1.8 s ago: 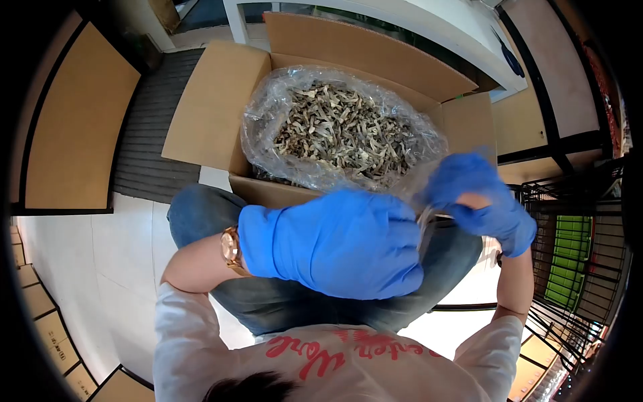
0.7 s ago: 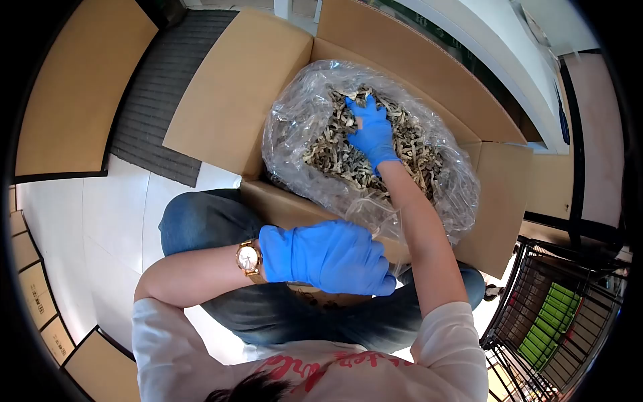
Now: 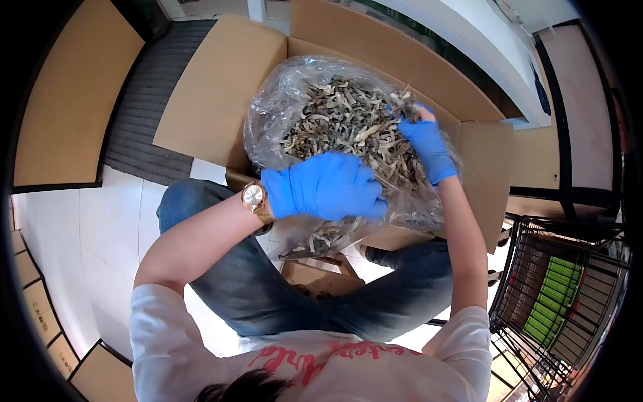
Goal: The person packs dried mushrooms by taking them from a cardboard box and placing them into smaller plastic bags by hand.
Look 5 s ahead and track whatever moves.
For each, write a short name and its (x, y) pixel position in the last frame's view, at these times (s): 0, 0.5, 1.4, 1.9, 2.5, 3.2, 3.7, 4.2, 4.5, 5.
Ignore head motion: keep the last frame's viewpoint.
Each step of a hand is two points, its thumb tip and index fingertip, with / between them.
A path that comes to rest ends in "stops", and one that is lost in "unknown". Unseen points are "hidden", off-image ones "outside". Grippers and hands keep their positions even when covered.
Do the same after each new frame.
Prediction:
small clear zip bag of dried mushrooms: (347, 221) (357, 212) (383, 222) (390, 224) (372, 221) (365, 219) (366, 216) (360, 221) (365, 217) (365, 215)
handful of dried mushroom slices: (404, 105) (409, 146) hidden hidden hidden hidden hidden hidden hidden hidden
handful of dried mushroom slices: hidden hidden hidden hidden (402, 140) (406, 162) (410, 160) hidden hidden hidden
left hand: (360, 205)/(368, 205) (371, 158)/(380, 156) (378, 211)/(381, 211) (376, 217)/(382, 219) (371, 195)/(378, 195) (371, 170)/(378, 168) (373, 167)/(380, 164) (371, 178)/(381, 175) (371, 173)/(382, 171) (372, 172)/(384, 172)
right hand: (396, 119)/(403, 99) (407, 160)/(408, 136) (437, 171)/(427, 157) (377, 182)/(386, 151) (399, 153)/(403, 137) (407, 180)/(403, 156) (417, 162)/(410, 146) (401, 197)/(384, 179) (418, 177)/(402, 166) (409, 186)/(394, 179)

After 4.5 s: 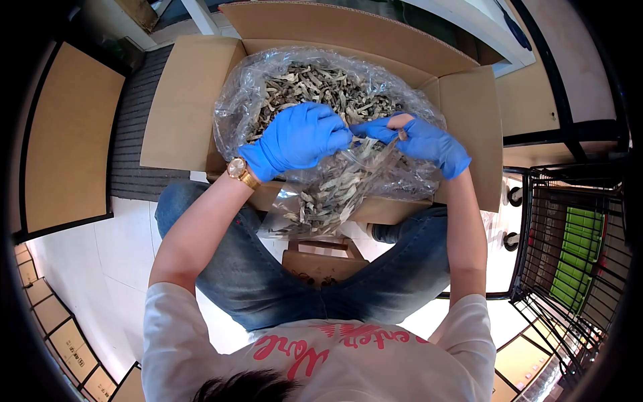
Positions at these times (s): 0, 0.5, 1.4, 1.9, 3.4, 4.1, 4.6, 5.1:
small clear zip bag of dried mushrooms: (332, 191) (330, 189) (360, 164) (366, 175) (353, 203) (353, 198) (326, 205) (323, 202)
handful of dried mushroom slices: hidden hidden hidden hidden hidden (375, 116) (419, 86) (363, 137)
left hand: (329, 145)/(337, 140) (330, 144)/(339, 141) (319, 148)/(331, 146) (323, 188)/(327, 183) (333, 246)/(335, 246) (336, 231)/(332, 226) (324, 183)/(335, 180) (320, 157)/(329, 153)
right hand: (390, 141)/(371, 132) (371, 149)/(354, 146) (421, 121)/(416, 116) (417, 157)/(412, 148) (352, 142)/(356, 117) (371, 128)/(376, 106) (407, 97)/(414, 85) (370, 160)/(362, 137)

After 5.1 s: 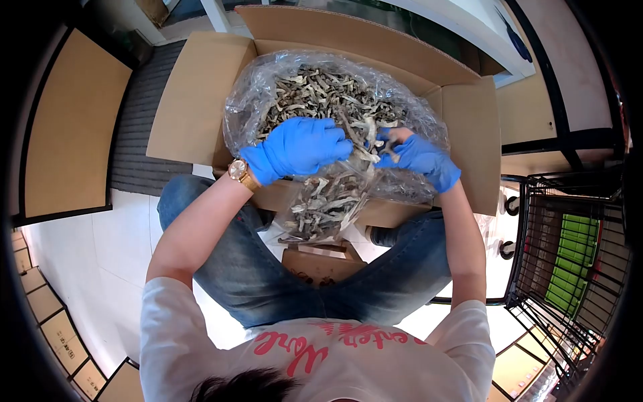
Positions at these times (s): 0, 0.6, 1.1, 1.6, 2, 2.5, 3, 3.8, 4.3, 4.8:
small clear zip bag of dried mushrooms: (330, 199) (333, 199) (332, 190) (376, 189) (369, 218) (368, 217) (326, 206) (334, 196) (326, 197) (332, 200)
handful of dried mushroom slices: hidden hidden hidden hidden hidden hidden hidden (368, 95) (400, 115) hidden
left hand: (329, 156)/(337, 151) (337, 166)/(347, 166) (329, 152)/(338, 146) (330, 178)/(338, 171) (340, 226)/(345, 224) (338, 246)/(344, 244) (313, 253)/(312, 250) (320, 234)/(321, 230) (335, 183)/(342, 181) (327, 189)/(337, 189)
right hand: (375, 160)/(369, 139) (395, 127)/(387, 117) (395, 162)/(381, 146) (439, 219)/(423, 207) (416, 233)/(404, 226) (352, 129)/(353, 104) (346, 99)/(351, 70) (362, 107)/(366, 83) (377, 127)/(377, 105) (387, 130)/(380, 106)

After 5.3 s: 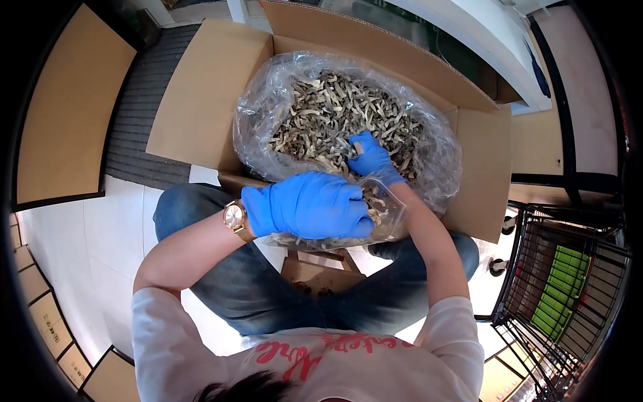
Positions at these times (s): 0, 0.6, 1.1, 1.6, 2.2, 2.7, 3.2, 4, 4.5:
small clear zip bag of dried mushrooms: (357, 219) (347, 224) (344, 221) (337, 219) (342, 222) (380, 182) (476, 99) (457, 110) (452, 117)
handful of dried mushroom slices: hidden (370, 154) (394, 137) (403, 162) hidden hidden hidden hidden hidden
left hand: (347, 224)/(353, 223) (344, 214)/(352, 213) (338, 206)/(353, 206) (347, 185)/(358, 180) (350, 191)/(358, 190) (363, 146)/(376, 143) (401, 36)/(433, 36) (488, 46)/(499, 42) (495, 35)/(505, 32)
right hand: (354, 157)/(349, 139) (374, 164)/(369, 148) (393, 140)/(391, 129) (412, 156)/(412, 147) (396, 203)/(378, 183) (469, 145)/(467, 120) (539, 124)/(541, 106) (506, 109)/(506, 97) (514, 113)/(521, 93)

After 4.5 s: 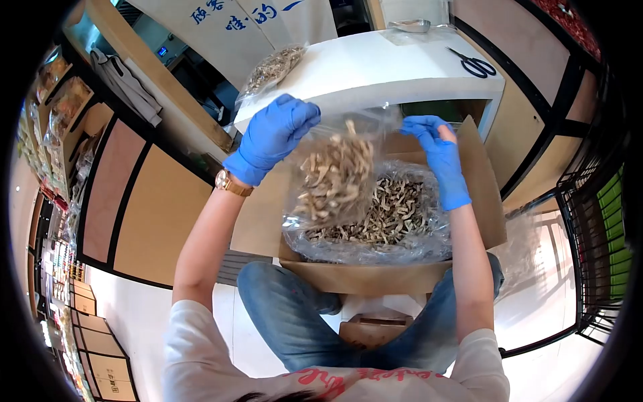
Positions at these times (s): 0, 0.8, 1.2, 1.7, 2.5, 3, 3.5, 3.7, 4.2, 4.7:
small clear zip bag of dried mushrooms: (339, 171) (378, 156) (371, 148) (372, 163) (372, 158) (413, 168) (390, 179) (388, 181) (369, 184) (341, 200)
left hand: (312, 124)/(313, 118) (331, 142)/(295, 93) (353, 152)/(335, 106) (353, 172)/(344, 133) (363, 184)/(345, 143) (352, 218)/(348, 204) (384, 233)/(382, 212) (375, 227)/(377, 212) (322, 193)/(319, 179) (319, 179)/(313, 165)
right hand: (410, 130)/(409, 112) (417, 124)/(408, 120) (385, 164)/(390, 130) (394, 147)/(392, 134) (368, 183)/(380, 143) (415, 186)/(424, 144) (406, 196)/(406, 159) (404, 200)/(403, 160) (386, 202)/(386, 168) (362, 220)/(363, 188)

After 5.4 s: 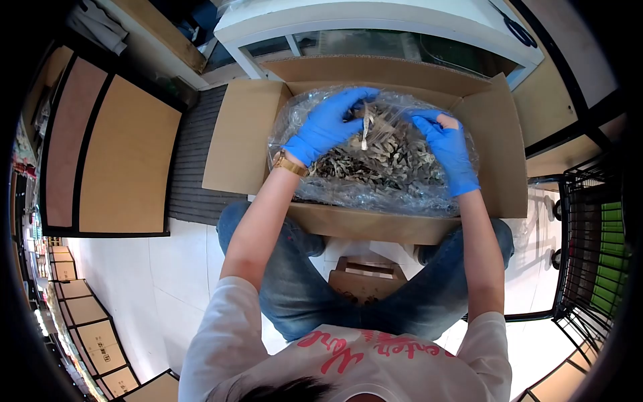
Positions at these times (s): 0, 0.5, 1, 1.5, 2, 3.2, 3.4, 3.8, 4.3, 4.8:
small clear zip bag of dried mushrooms: (387, 141) (393, 145) (402, 136) (412, 132) (398, 116) (393, 118) (400, 116) (399, 126) stops
handful of dried mushroom slices: (364, 115) (381, 122) hidden hidden hidden hidden hidden hidden hidden hidden
left hand: (367, 120)/(374, 93) (382, 125)/(392, 105) (355, 114)/(358, 98) (368, 109)/(367, 103) (378, 97)/(376, 92) (362, 102)/(359, 99) (352, 94)/(348, 93) (357, 106)/(355, 99) (367, 188)/(368, 168) (357, 183)/(364, 168)
right hand: (416, 120)/(411, 113) (423, 123)/(417, 117) (447, 122)/(444, 118) (457, 122)/(455, 119) (441, 119)/(436, 112) (443, 119)/(442, 113) (456, 110)/(454, 102) (453, 119)/(451, 112) (451, 124)/(452, 122) (449, 124)/(450, 122)

